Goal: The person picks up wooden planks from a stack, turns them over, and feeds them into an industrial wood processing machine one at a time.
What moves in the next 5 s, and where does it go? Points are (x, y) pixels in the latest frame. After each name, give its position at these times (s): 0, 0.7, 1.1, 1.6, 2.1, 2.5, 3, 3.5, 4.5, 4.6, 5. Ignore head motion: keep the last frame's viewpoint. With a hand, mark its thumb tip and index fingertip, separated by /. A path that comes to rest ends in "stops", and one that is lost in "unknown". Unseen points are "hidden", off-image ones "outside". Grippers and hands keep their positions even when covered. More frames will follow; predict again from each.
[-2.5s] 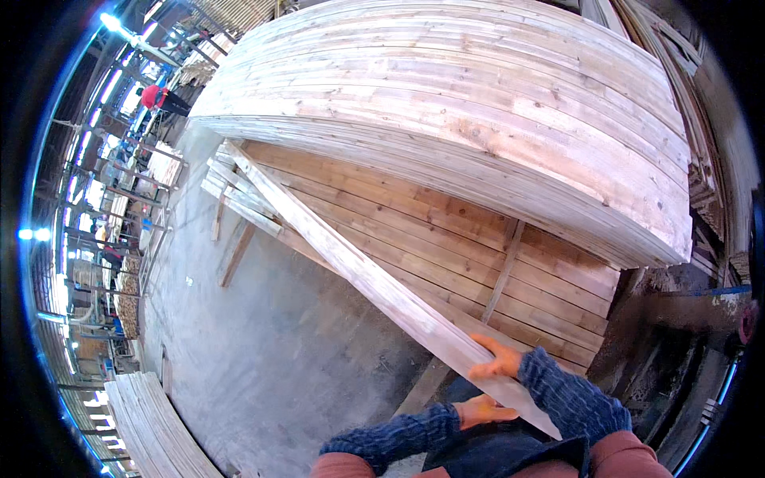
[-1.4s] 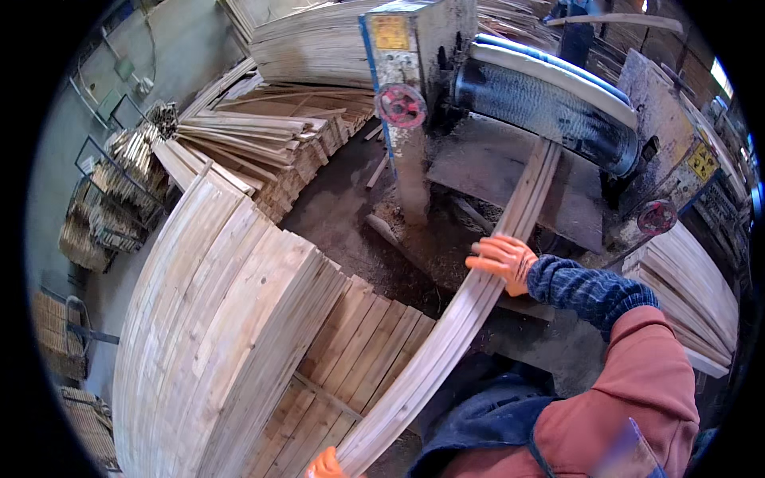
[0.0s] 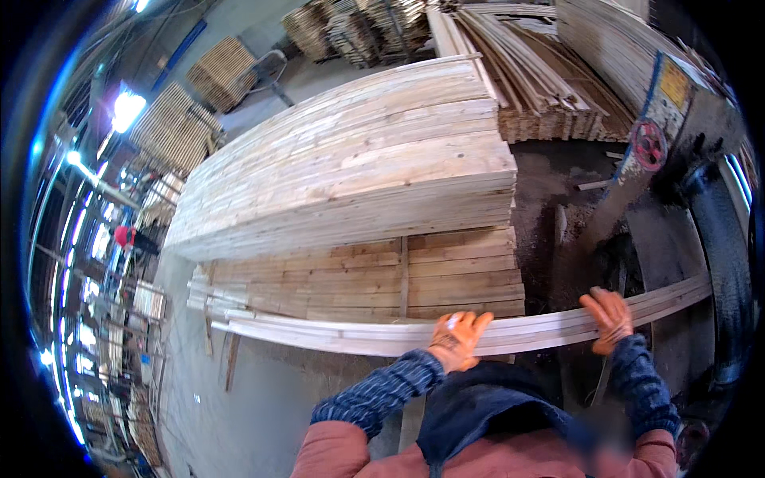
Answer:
bundle of long pale wooden planks: (490, 337) (520, 320) (543, 324) (590, 326) (626, 340) (675, 298) (675, 298) hidden hidden hidden hidden
bundle of long pale wooden planks: hidden hidden hidden hidden hidden hidden (393, 200) (391, 204) (367, 261) (364, 268) (347, 262)
bundle of long pale wooden planks: hidden hidden hidden hidden hidden hidden (394, 177) (390, 186) (371, 241) (368, 247) (350, 240)
left hand: (474, 359)/(487, 314) (402, 348)/(400, 306) (459, 356)/(459, 307) (490, 361)/(495, 314) (396, 338)/(391, 316) (386, 264)/(386, 260) (371, 178)/(369, 195) (366, 182)/(372, 195) (381, 233)/(360, 249) (384, 241)/(361, 260) (387, 233)/(364, 249)
right hand: (597, 340)/(585, 300) (610, 325)/(599, 281) (539, 345)/(517, 307) (546, 357)/(521, 313) (606, 351)/(624, 318) (539, 306)/(561, 302) (513, 211)/(513, 218) (499, 203)/(494, 213) (544, 245)/(539, 255) (551, 255)/(545, 267) (559, 266)/(553, 276)

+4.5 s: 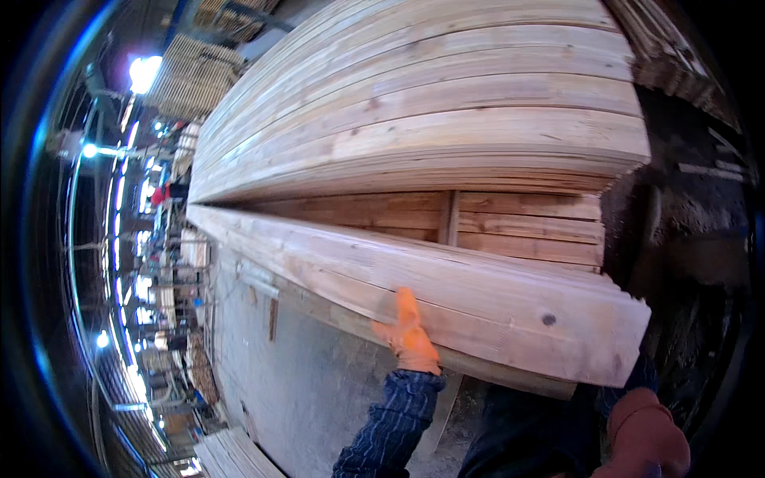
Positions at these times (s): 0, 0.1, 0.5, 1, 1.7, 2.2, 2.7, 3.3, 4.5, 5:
bundle of long pale wooden planks: (388, 308) (388, 309) (370, 286) (374, 298) (388, 312) (379, 307) (350, 305) (296, 301) outside outside
bundle of long pale wooden planks: (397, 272) (394, 274) (371, 254) (375, 268) (389, 283) (376, 286) (404, 189) stops
left hand: (406, 285)/(379, 290) (411, 296)/(382, 304) (415, 289)/(384, 292) (417, 305)/(386, 310) (411, 325)/(379, 319) (411, 320)/(382, 318) (341, 283)/(359, 283) (358, 315)/(370, 310) (271, 365)/(285, 331) (356, 406)/(376, 370)
right hand: (641, 303)/(629, 300) (642, 319)/(630, 316) (645, 331)/(632, 327) (653, 356)/(640, 352) (654, 401)/(643, 389) (607, 377)/(641, 347) (604, 368)/(627, 347) (432, 414)/(451, 360) outside/(522, 460) (611, 474)/(606, 461)

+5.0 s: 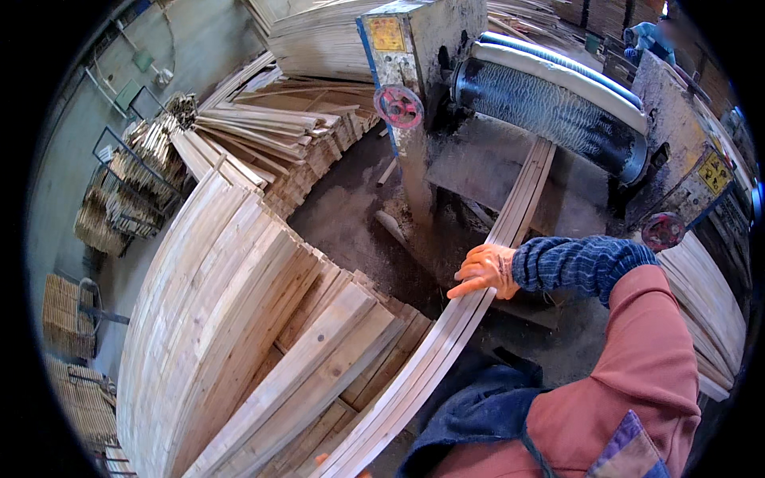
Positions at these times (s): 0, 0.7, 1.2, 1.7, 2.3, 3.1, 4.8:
bundle of long pale wooden planks: (448, 341) (411, 403) (392, 414) (402, 397) (432, 380) (483, 289) hidden
bundle of long pale wooden planks: (281, 376) (281, 376) (281, 376) (281, 376) (281, 376) (246, 421) (320, 460)
left hand: (322, 465)/(318, 445) outside/(341, 475) (408, 429)/(370, 407) (378, 466)/(332, 445) (411, 437)/(376, 413) (294, 413)/(288, 405) outside/(281, 467)
right hand: (494, 291)/(447, 299) (489, 315)/(441, 329) (468, 324)/(424, 331) (471, 322)/(422, 328) (411, 362)/(382, 351) (313, 354)/(314, 325) (398, 420)/(372, 396)

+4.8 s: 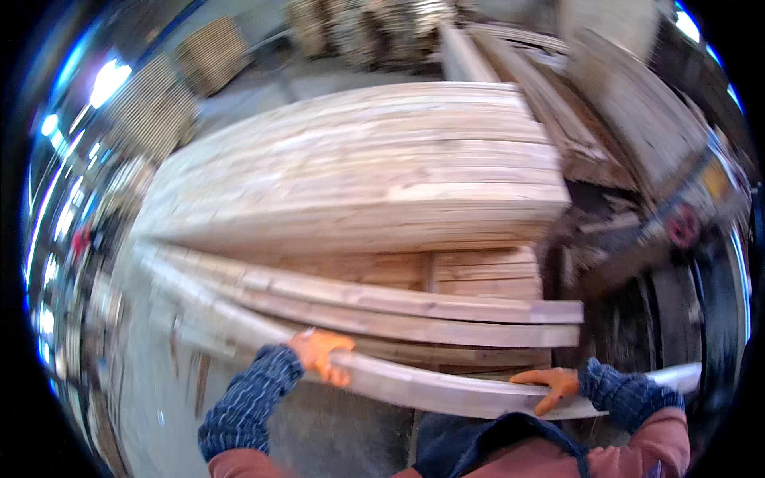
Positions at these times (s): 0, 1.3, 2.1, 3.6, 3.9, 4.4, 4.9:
bundle of long pale wooden planks: (418, 388) (626, 387) (557, 418) (583, 405) (619, 395) (661, 350) (661, 350)
left hand: (351, 368)/(353, 354) (565, 412)/(571, 375) (511, 434)/(515, 398) (487, 445)/(495, 405) (531, 412)/(536, 388) (358, 317)/(362, 324) (360, 323)/(373, 321)
right hand: (536, 414)/(514, 378) (604, 391)/(602, 362) (633, 384)/(632, 359) (630, 378)/(627, 357) (587, 332)/(592, 312) (563, 322)/(562, 323) (574, 332)/(576, 329)

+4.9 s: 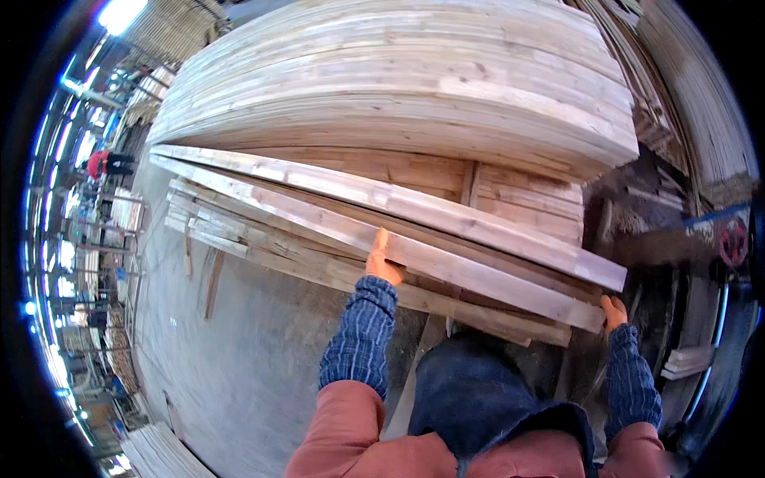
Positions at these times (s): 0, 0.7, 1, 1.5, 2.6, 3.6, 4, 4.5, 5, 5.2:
bundle of long pale wooden planks: (388, 247) (323, 255) (316, 279) (377, 303) (630, 378) (641, 402) (603, 415) (578, 391) (606, 397) (613, 391)
left hand: (381, 230)/(396, 230) (438, 302)/(444, 293) (494, 333)/(498, 327) (376, 314)/(388, 268) (517, 361)/(541, 322) (473, 381)/(472, 344) (554, 395)/(570, 353) (456, 371)/(465, 324) (514, 385)/(525, 335) (527, 385)/(539, 338)
right hand: (604, 298)/(604, 294) (399, 286)/(401, 260) (435, 316)/(421, 280) (555, 385)/(550, 330) (607, 371)/(623, 345) (610, 382)/(622, 353) (576, 392)/(570, 365) (637, 378)/(645, 343) (605, 387)/(608, 351) (618, 378)/(623, 341)

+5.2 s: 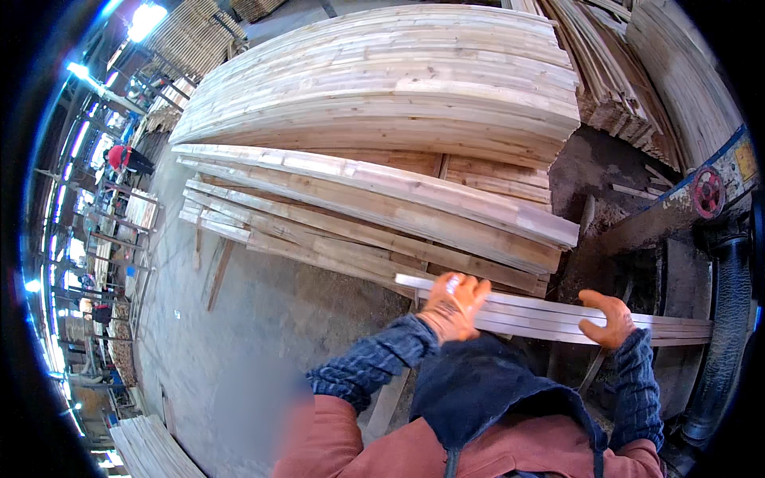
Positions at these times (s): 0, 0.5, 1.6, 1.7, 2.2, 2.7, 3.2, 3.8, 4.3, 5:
bundle of long pale wooden planks: (562, 323) (674, 267) (674, 267) (674, 267) hidden hidden hidden hidden hidden hidden
bundle of long pale wooden planks: (382, 177) (375, 169) (313, 211) (310, 211) (434, 290) (546, 323) (563, 326) (564, 324) (524, 324) (518, 317)
left hand: (478, 334)/(485, 283) (479, 242)/(474, 225) (437, 289)/(441, 286) (424, 299)/(430, 291) (318, 252)/(344, 226) (388, 270)/(398, 245) (487, 334)/(506, 287) (394, 312)/(404, 274) (505, 346)/(524, 296) (459, 326)/(471, 278)
right hand: (584, 333)/(583, 291) (500, 233)/(502, 196) (370, 235)/(369, 231) (392, 244)/(386, 242) (520, 343)/(509, 299) (581, 353)/(582, 307) (571, 347)/(572, 301) (628, 351)/(639, 310) (544, 350)/(530, 305) (577, 344)/(571, 299)

